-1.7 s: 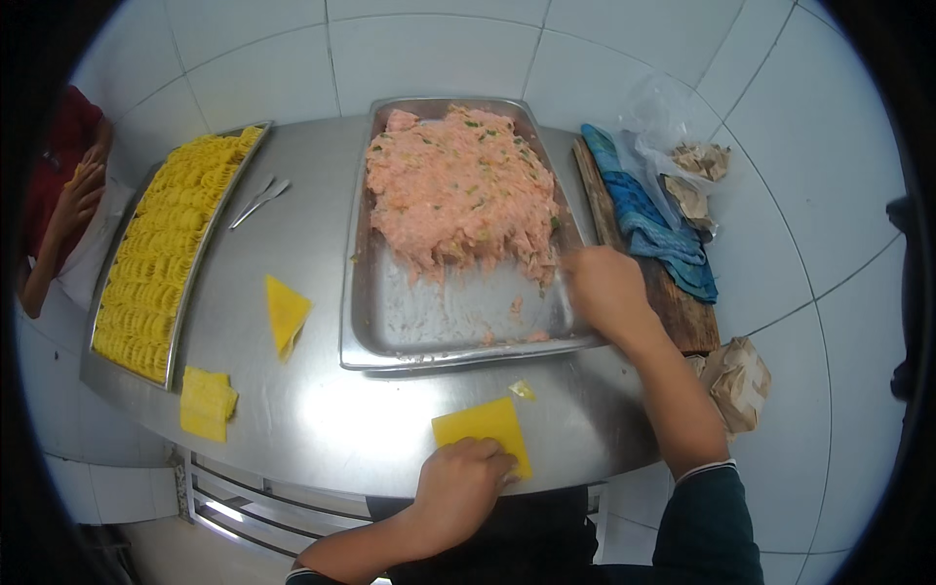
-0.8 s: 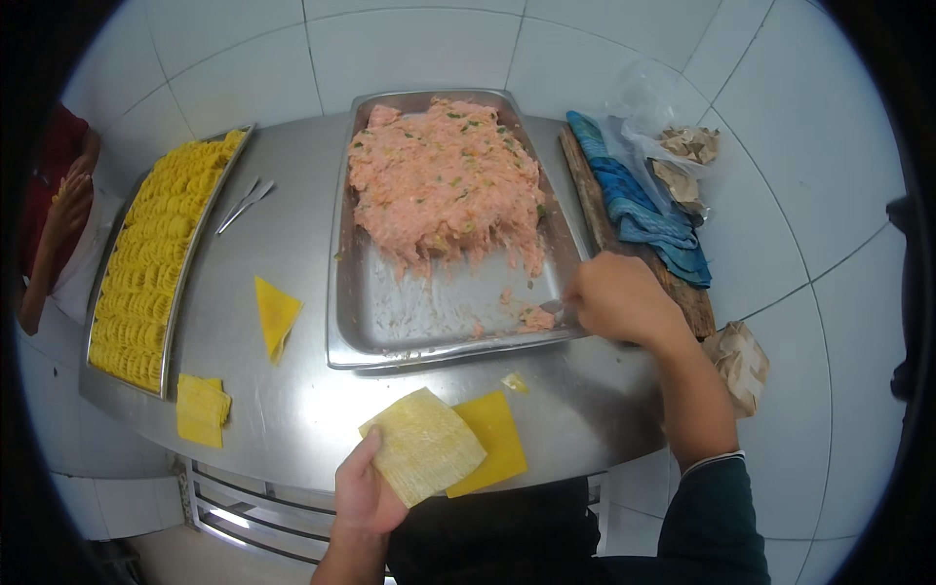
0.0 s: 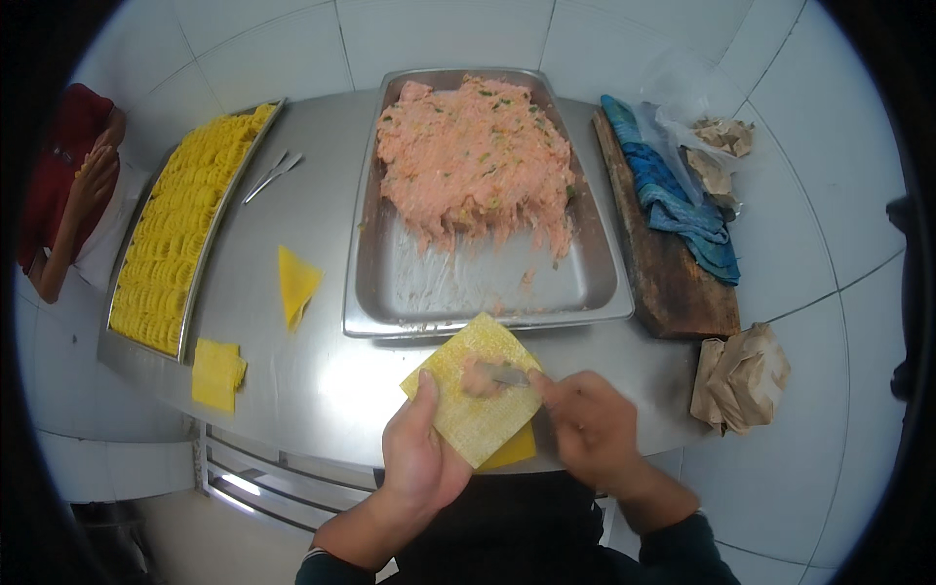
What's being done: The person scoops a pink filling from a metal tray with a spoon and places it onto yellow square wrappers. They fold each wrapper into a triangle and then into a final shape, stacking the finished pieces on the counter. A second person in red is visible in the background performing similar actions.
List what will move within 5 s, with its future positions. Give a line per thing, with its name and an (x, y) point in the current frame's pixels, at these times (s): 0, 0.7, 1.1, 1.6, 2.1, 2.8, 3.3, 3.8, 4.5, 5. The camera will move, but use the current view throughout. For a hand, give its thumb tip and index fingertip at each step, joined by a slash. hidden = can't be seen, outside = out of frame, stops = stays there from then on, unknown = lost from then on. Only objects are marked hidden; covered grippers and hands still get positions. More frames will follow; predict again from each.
metal filling spreader: (509, 377) (469, 487) (517, 421) (541, 406) (593, 414) (571, 438) (582, 361) (566, 238) (591, 255) (584, 297)
yellow wonton wrapper: (477, 389) (464, 404) (472, 411) (501, 431) (512, 431) (504, 437) (239, 291) stops
left hand: (422, 372)/(467, 350) (422, 390)/(473, 374) (503, 438)/(479, 393) (494, 429)/(489, 407) (509, 445)/(515, 424) (495, 434)/(497, 435) (518, 473)/(509, 437) (518, 451)/(515, 439) (367, 405)/(407, 387) (388, 404)/(422, 385)
right hand: (554, 409)/(532, 378) (507, 462)/(492, 445) (534, 423)/(550, 394) (553, 431)/(565, 389) (540, 450)/(542, 420) (526, 443)/(532, 425) (594, 385)/(590, 372) (605, 261)/(593, 238) (619, 256)/(617, 257) (607, 292)/(606, 288)

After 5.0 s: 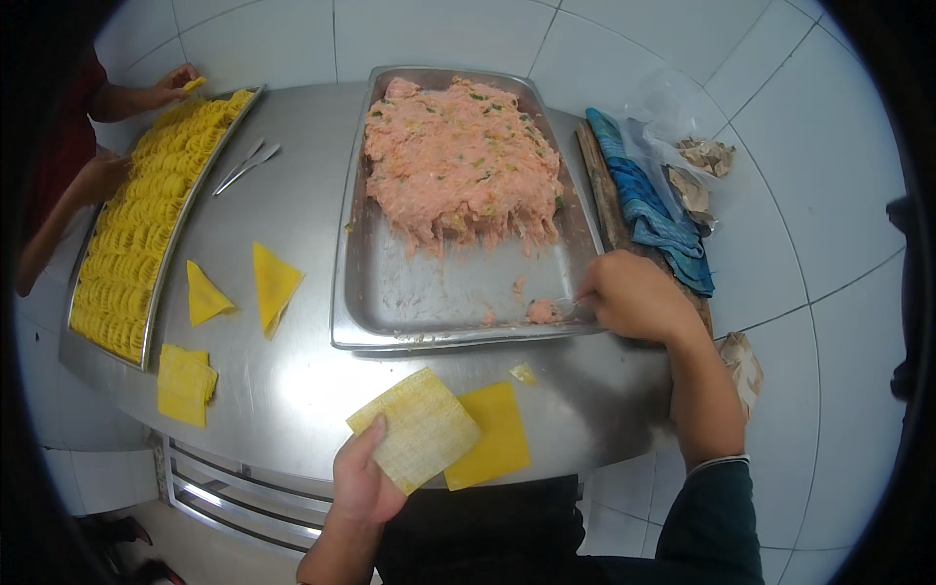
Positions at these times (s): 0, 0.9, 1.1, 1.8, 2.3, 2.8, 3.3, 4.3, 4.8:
metal filling spreader: (570, 307) (502, 448) (477, 501) (550, 430) (616, 427) (561, 439) (565, 264) (528, 218) (500, 365)
yellow wonton wrapper: (415, 429) (398, 400) (437, 412) (456, 442) (475, 445) (476, 440) (217, 306) stops
yellow wonton wrapper: hidden hidden hidden hidden hidden hidden hidden (423, 453) (419, 423)
left hand: (375, 418)/(407, 396) (381, 394)/(420, 370) (418, 399)/(456, 382) (513, 453)/(502, 415) (503, 441)/(499, 422) (473, 435)/(481, 415) (513, 471)/(508, 442) (369, 420)/(409, 407) (368, 401)/(414, 374)
right hand: (593, 303)/(591, 299) (535, 457)/(522, 431) (511, 471)/(497, 455) (544, 438)/(548, 412) (551, 457)/(552, 421) (534, 444)/(536, 418) (604, 296)/(593, 270) (555, 234)/(542, 227) (530, 376)/(506, 357)

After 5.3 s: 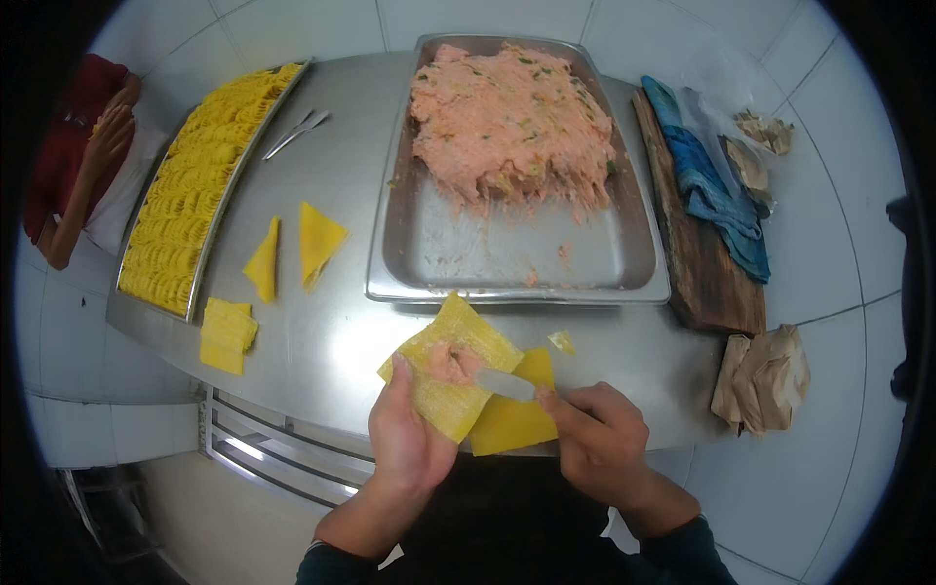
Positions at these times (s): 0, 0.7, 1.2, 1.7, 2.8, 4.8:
metal filling spreader: (507, 385) (515, 435) (552, 410) (603, 235) (592, 198) (589, 245)
yellow wonton wrapper: (450, 367) (489, 392) (495, 423) (292, 274) (282, 253) (282, 253)
left hand: (392, 355)/(432, 332) (476, 403)/(499, 363) (516, 448)/(513, 392) (303, 304)/(292, 278) (544, 418)/(541, 410) (397, 362)/(439, 344)
right hand: (557, 421)/(530, 391) (537, 422)/(541, 401) (549, 418)/(551, 400) (635, 273)/(624, 241) (619, 218)/(608, 210) (630, 261)/(620, 254)

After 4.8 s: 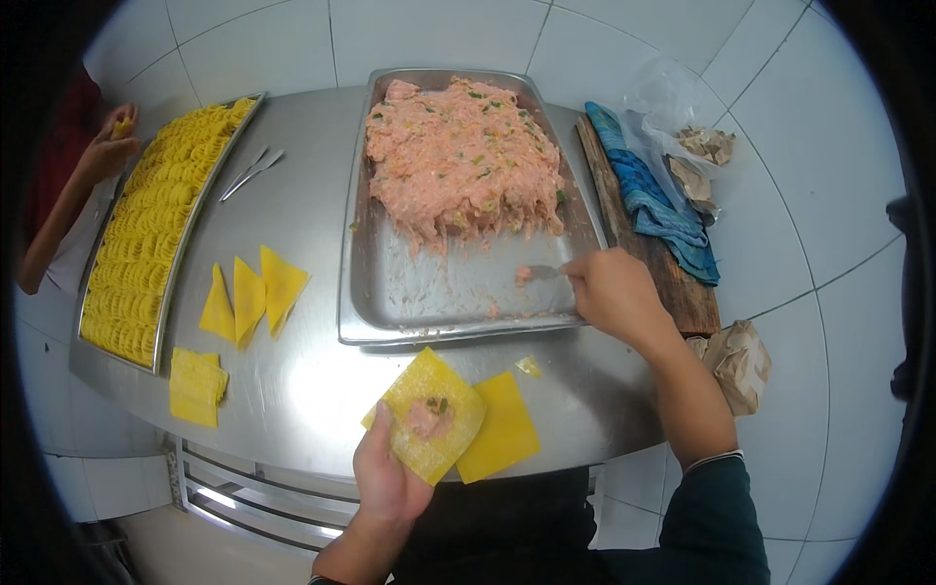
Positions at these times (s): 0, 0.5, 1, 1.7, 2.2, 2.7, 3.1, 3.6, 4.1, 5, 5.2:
metal filling spreader: (544, 272) (485, 401) (496, 511) (535, 446) (578, 280) (532, 210) (535, 210) (523, 285) (506, 366) (488, 498) (510, 445)
yellow wonton wrapper: (426, 415) (449, 408) (451, 427) (475, 457) (285, 334) (280, 318) stops
yellow wonton wrapper: hidden hidden hidden hidden hidden hidden hidden (404, 417) (435, 397) (446, 416) (447, 430)
left hand: (373, 403)/(410, 381) (396, 398)/(437, 372) (419, 400)/(459, 384) (505, 489)/(501, 435) (313, 365)/(284, 322) (520, 458)/(516, 436) (523, 440)/(519, 432) (363, 412)/(394, 384) (399, 392)/(431, 365) (419, 407)/(454, 388) (487, 467)/(492, 417)
right hand: (585, 284)/(574, 277) (557, 421)/(523, 399) (502, 468)/(494, 455) (541, 446)/(539, 431) (610, 324)/(601, 293) (559, 230)/(544, 217) (568, 230)/(550, 214) (563, 283)/(544, 278) (560, 364)/(523, 349) (503, 463)/(496, 443) (521, 442)/(528, 412)

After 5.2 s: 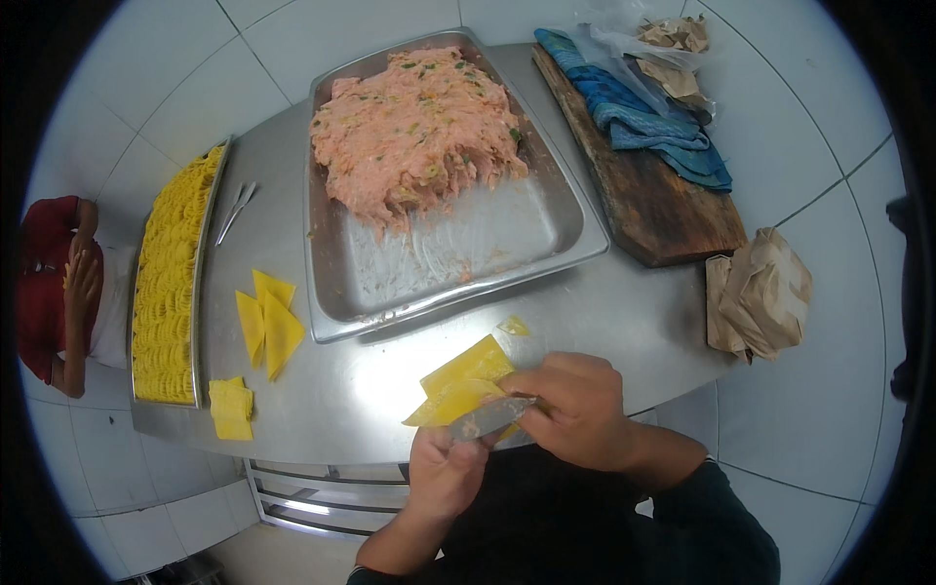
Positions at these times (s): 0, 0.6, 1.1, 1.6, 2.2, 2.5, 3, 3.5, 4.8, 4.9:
metal filling spreader: (490, 418) (448, 427) (491, 144) (522, 197) (544, 294) (476, 380) (465, 470) (503, 377) (503, 148) (515, 160)
yellow wonton wrapper: (456, 404) (470, 421) (239, 344) stops
yellow wonton wrapper: hidden hidden hidden hidden (437, 383) (456, 384) (456, 379) (468, 388) (249, 321) (249, 321)
left hand: (460, 445)/(474, 389) (462, 437)/(463, 429) (506, 426)/(492, 395) (524, 418)/(515, 401) (409, 382)/(428, 361) (385, 376)/(444, 343) (394, 379)/(441, 352) (487, 411)/(482, 372) (526, 418)/(519, 393) (529, 414)/(523, 393)
right hand: (505, 412)/(502, 381) (477, 424)/(476, 396) (525, 151)/(508, 138) (546, 196)/(542, 194) (567, 312)/(551, 289) (531, 401)/(500, 375) (511, 447)/(476, 433) (511, 393)/(515, 363) (532, 162)/(514, 149) (538, 166)/(529, 165)

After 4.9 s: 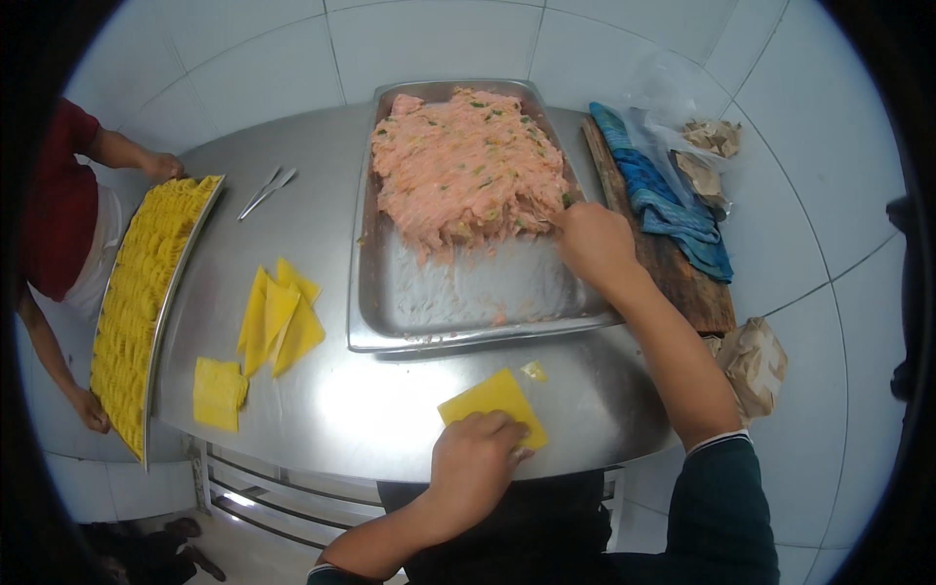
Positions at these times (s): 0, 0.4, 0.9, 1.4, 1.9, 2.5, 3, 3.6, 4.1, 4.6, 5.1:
metal filling spreader: (550, 222) (557, 216) (563, 257) (654, 320) (602, 363) (517, 428) (500, 424) (517, 465) (544, 433) (548, 423) (537, 268)
yellow wonton wrapper: hidden hidden hidden hidden (467, 438) (482, 421) (456, 419) (496, 453) (509, 462) (452, 412) (202, 304)
left hand: (524, 454)/(522, 435) (521, 442)/(517, 433) (526, 437)/(519, 432) (546, 431)/(540, 425) (453, 427)/(454, 420) (414, 394)/(471, 378) (407, 396)/(445, 386) (490, 446)/(520, 454) (523, 475)/(520, 451) (417, 416)/(420, 400) (526, 471)/(515, 444)
right hand: (570, 233)/(561, 229) (579, 228)/(569, 219) (580, 258)/(576, 248) (660, 330)/(651, 316) (612, 379)/(600, 360) (534, 447)/(515, 418) (555, 439)/(525, 422) (522, 467)/(513, 447) (521, 452)/(524, 442) (536, 440)/(531, 417) (586, 301)/(572, 276)

